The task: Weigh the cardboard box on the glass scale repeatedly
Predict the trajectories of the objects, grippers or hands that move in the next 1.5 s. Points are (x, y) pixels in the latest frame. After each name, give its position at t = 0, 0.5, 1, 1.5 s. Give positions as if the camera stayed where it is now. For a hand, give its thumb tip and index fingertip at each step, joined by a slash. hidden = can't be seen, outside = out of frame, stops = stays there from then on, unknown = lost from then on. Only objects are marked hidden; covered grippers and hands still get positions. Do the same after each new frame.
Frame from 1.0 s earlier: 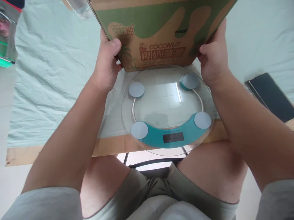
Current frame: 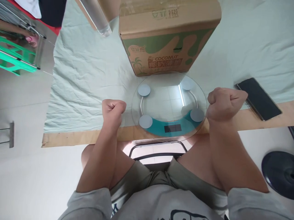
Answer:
brown and green cardboard box: (167, 37) (167, 37) (165, 44) (172, 61)
left hand: (123, 108)/(109, 112) (128, 72)/(116, 53) (144, 61)/(128, 28) (127, 86)/(125, 55)
right hand: (215, 97)/(223, 106) (206, 59)/(207, 45) (192, 68)/(207, 27) (241, 87)/(282, 41)

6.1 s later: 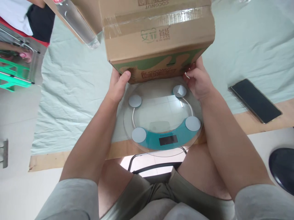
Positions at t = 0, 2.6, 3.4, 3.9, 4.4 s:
brown and green cardboard box: (158, 38) hidden (180, 111) (177, 111) (157, 31)

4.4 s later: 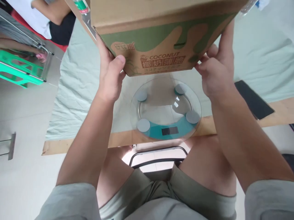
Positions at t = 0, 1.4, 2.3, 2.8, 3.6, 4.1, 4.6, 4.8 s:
brown and green cardboard box: (164, 34) (162, 45) (179, 82) (178, 92) (166, 49) (158, 57) (159, 45) (159, 45)
right hand: (198, 73)/(210, 13) (182, 67)/(196, 35) (205, 134)/(225, 91) (203, 130)/(217, 99) (198, 84)/(210, 39) (187, 65)/(191, 31) (196, 69)/(201, 48) (223, 81)/(231, 87)

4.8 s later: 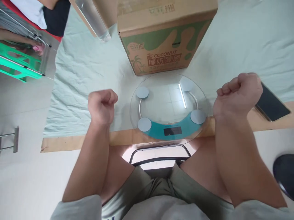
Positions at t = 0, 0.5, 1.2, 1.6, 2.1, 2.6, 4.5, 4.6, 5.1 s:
brown and green cardboard box: (164, 37) (164, 37) (164, 37) (164, 31) (162, 26) (189, 60) (162, 31) (162, 37) (164, 29)
left hand: (110, 90)/(98, 103) (111, 104)/(95, 110) (114, 84)/(114, 95) (132, 54)/(123, 34) (132, 58)/(124, 26) (123, 161)/(115, 88) (134, 26)/(128, 13) (137, 32)/(132, 21) (125, 53)/(119, 50)
right hand: (236, 77)/(245, 84) (221, 80)/(232, 92) unknown

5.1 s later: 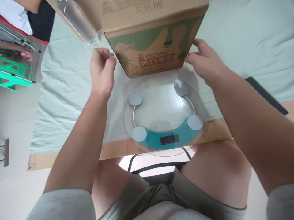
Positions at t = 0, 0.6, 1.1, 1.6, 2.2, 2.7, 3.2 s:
brown and green cardboard box: (155, 38) (155, 38) (155, 38) (155, 38) (155, 38) (156, 33) (192, 39)
left hand: (116, 61)/(109, 57) (108, 114)/(87, 123) (104, 116)/(83, 125) (108, 117)/(87, 126) (102, 99)/(99, 108) (127, 62)/(120, 37) (98, 163)/(97, 85)
right hand: (189, 63)/(188, 45) (213, 84)/(227, 93) (221, 82)/(239, 87) (210, 81)/(229, 91) (210, 70)/(207, 64) (179, 58)/(184, 29) (233, 116)/(251, 72)

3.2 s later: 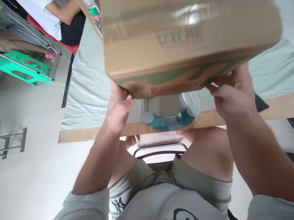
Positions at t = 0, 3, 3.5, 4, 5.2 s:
brown and green cardboard box: (184, 48) (162, 61) (161, 58) (175, 67) (177, 84)
left hand: (135, 105)/(131, 71) (135, 70)/(137, 52) (136, 65)/(136, 47) (118, 79)/(142, 69) (127, 112)/(120, 117)
right hand: (211, 93)/(218, 66) (185, 69)/(188, 44) (187, 68)/(183, 43) (205, 94)/(211, 71) (235, 112)/(237, 119)

